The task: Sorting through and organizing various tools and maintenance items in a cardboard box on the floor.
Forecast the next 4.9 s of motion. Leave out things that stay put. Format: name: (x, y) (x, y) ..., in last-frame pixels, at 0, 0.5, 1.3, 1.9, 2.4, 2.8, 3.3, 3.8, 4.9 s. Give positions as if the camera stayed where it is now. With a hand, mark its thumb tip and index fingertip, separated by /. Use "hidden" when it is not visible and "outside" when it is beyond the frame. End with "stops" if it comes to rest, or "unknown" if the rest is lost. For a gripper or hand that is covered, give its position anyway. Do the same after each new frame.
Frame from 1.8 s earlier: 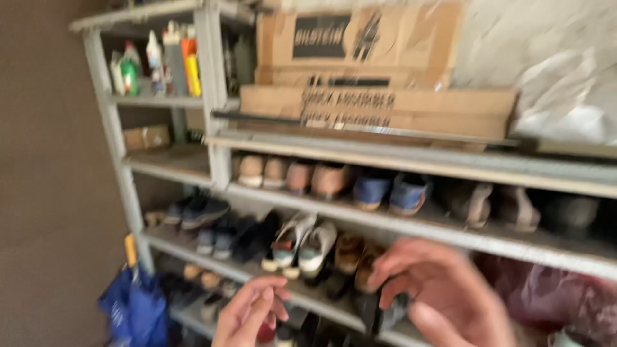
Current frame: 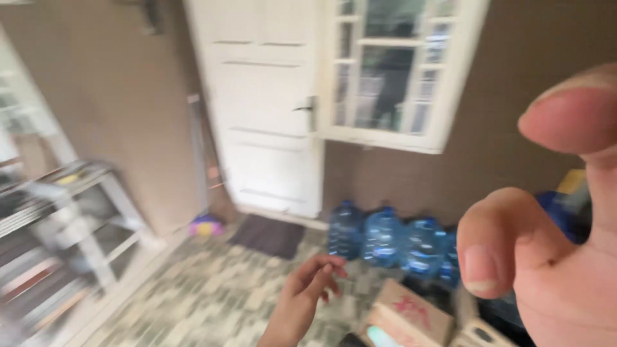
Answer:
left hand: (326, 268)/(338, 264) outside outside outside outside outside outside outside outside

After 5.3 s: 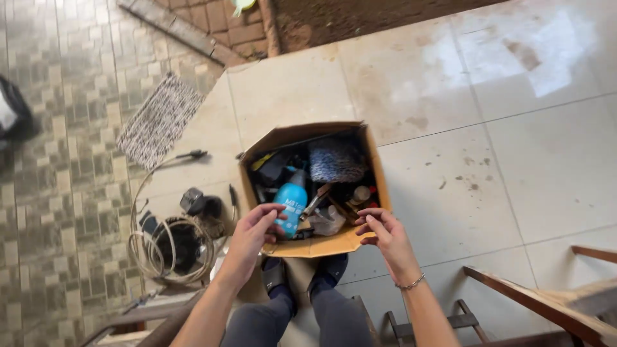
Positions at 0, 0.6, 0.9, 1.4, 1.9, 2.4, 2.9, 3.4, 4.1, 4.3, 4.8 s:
blue and white fluffy wash mitt: (336, 160) (336, 160) (336, 160) (336, 160) (336, 160) (336, 160) (336, 160) (324, 156) (277, 180) (286, 177) (271, 178)
left hand: (274, 215)/(284, 211) (254, 234)/(261, 228) (272, 278)/(274, 267) (259, 262)/(262, 252) (260, 229)/(245, 221) (261, 235)/(258, 232) (274, 222)/(269, 223) (276, 208)/(274, 202) (260, 189)/(259, 179) (222, 187)/(225, 182) (187, 210)/(199, 216)
right hand: (370, 219)/(360, 217) (312, 209)/(308, 205) (306, 238)/(305, 231) (304, 262)/(298, 244) (300, 257)/(291, 248) (300, 258)/(293, 249) (307, 189)/(312, 182) (330, 165)/(334, 160) (292, 183)/(293, 175) (291, 179)/(293, 172) (272, 177)/(277, 167)

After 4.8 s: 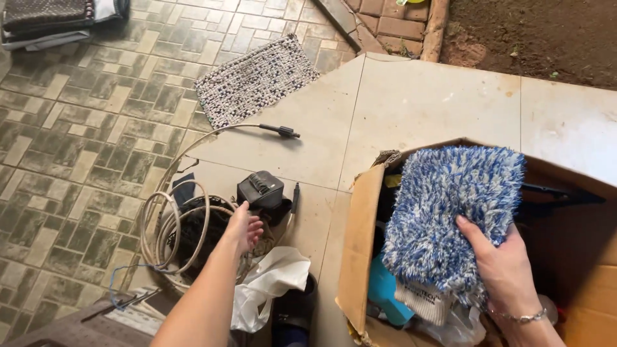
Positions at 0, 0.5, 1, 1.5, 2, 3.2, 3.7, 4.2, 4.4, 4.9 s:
blue and white fluffy wash mitt: (453, 220) (457, 214) (484, 227) (451, 225) (530, 223) (408, 264) stops
black zippered pouch: (263, 196) (284, 183) (313, 174) (337, 199) (404, 200) (352, 222) (335, 209) (309, 219) (311, 206) (301, 245)
left hand: (246, 202)/(257, 217) (267, 186)/(270, 193) (282, 190)/(290, 188) (287, 197)/(301, 203) (474, 285)/(462, 264) (322, 234)/(308, 224) (265, 230)/(258, 230) (284, 226)/(272, 216) (285, 223)/(264, 221) (265, 238)/(254, 238)
right hand: (464, 219)/(469, 206) (454, 224)/(463, 212) (460, 229)/(474, 213) (409, 233)/(427, 213) (477, 235)/(423, 230) (407, 237)/(421, 231) (412, 225)/(427, 221) (345, 242)/(352, 232) (355, 226)/(360, 220) (351, 242)/(351, 220)

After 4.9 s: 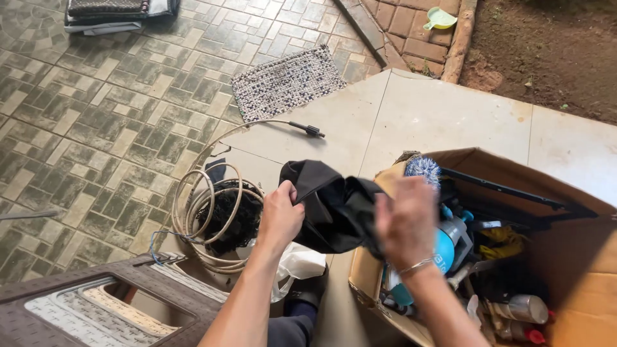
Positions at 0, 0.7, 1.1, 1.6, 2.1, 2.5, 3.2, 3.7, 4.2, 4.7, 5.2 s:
black zippered pouch: (333, 207) (335, 204) (336, 202) (330, 202) (301, 204) (315, 205) (319, 198) (320, 172) (481, 197) outside outside
white cloth: hidden hidden hidden hidden (377, 216) (419, 224) (337, 243) (357, 228) (427, 231) outside outside
left hand: (299, 203)/(291, 201) (286, 208)/(286, 203) (291, 201)/(283, 200) (305, 206)/(300, 202) (281, 197)/(274, 195) (284, 198)/(277, 195) (285, 183)/(267, 195) (304, 196)/(303, 191) (395, 244)/(401, 229) (564, 340)/(562, 335) outside
right hand: (378, 203)/(379, 185) (334, 212)/(331, 203) (334, 206)/(330, 194) (326, 206)/(335, 200) (414, 195)/(392, 185) (437, 193)/(410, 189) (319, 224)/(316, 214) (330, 206)/(336, 206) (396, 171)/(392, 150) (563, 276)/(574, 255) outside

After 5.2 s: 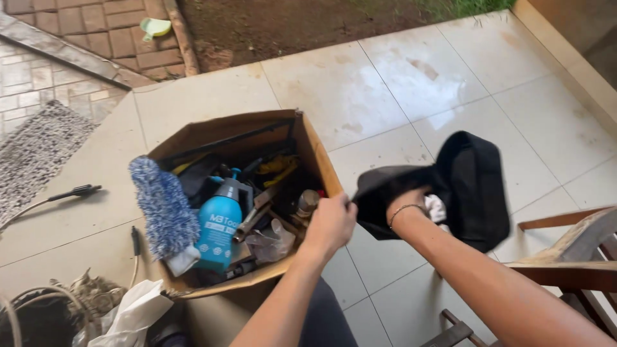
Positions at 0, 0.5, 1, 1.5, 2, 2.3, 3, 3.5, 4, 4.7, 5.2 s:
blue and white fluffy wash mitt: (166, 212) (166, 212) (166, 212) (166, 212) (166, 212) (166, 212) (156, 200) (119, 193) (43, 221) outside (68, 245)
black zippered pouch: (439, 196) (398, 259) (382, 246) (385, 256) (378, 257) (382, 255) (384, 244) (377, 235) stops
white cloth: (435, 210) (412, 284) (372, 268) (379, 267) (352, 260) hidden hidden hidden hidden hidden hidden
gray and yellow microfiber towel: (196, 176) (196, 176) (196, 176) (196, 176) (196, 176) (196, 176) (196, 176) hidden hidden (188, 161) (244, 180)
left hand: (350, 200)/(344, 207) (363, 260)/(362, 261) (350, 269)/(341, 270) (346, 270)/(337, 269) (349, 260)/(337, 270) (316, 219)/(316, 231) (173, 226)/(149, 224) (183, 230)/(173, 209) (98, 223)/(108, 215) (41, 230)/(45, 223) (165, 221)/(144, 209)
right hand: (394, 216)/(393, 203) (386, 281)/(395, 281) (355, 263)/(359, 252) (358, 259)/(359, 253) (351, 268)/(356, 263) (355, 258)/(357, 258) (382, 238)/(391, 233) (184, 208)/(191, 175) (194, 183)/(188, 192) (203, 148)/(206, 145) (236, 145)/(247, 148)

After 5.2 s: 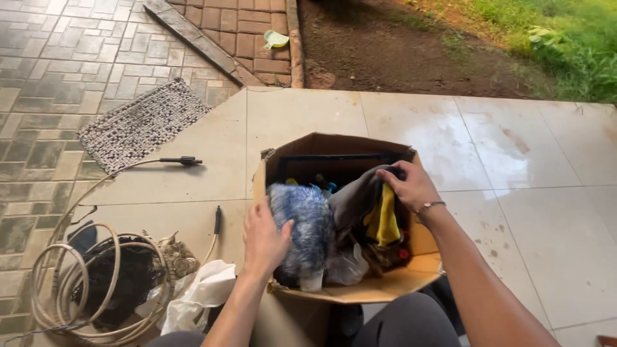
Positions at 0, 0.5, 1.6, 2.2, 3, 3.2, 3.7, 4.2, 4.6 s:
blue and white fluffy wash mitt: (302, 229) (303, 267) stops
gray and yellow microfiber towel: (369, 204) (391, 210) (360, 217) (353, 218) (342, 166) (316, 213) (311, 223) (302, 211) (307, 215)
left hand: (292, 221)/(274, 203) (343, 204)/(338, 191) (344, 213)/(338, 206) (339, 225)/(352, 212) (307, 162)/(301, 159) (291, 253)/(283, 251) (295, 267)/(294, 243) (285, 208)/(275, 211) (291, 212)/(287, 213)
right hand: (379, 171)/(385, 176) (414, 158)/(414, 177) (375, 208)/(370, 206) (369, 220)/(369, 212) (389, 181)/(387, 169) (357, 249)/(354, 239) (349, 237)/(347, 228) (331, 206)/(329, 200) (336, 220)/(338, 222)

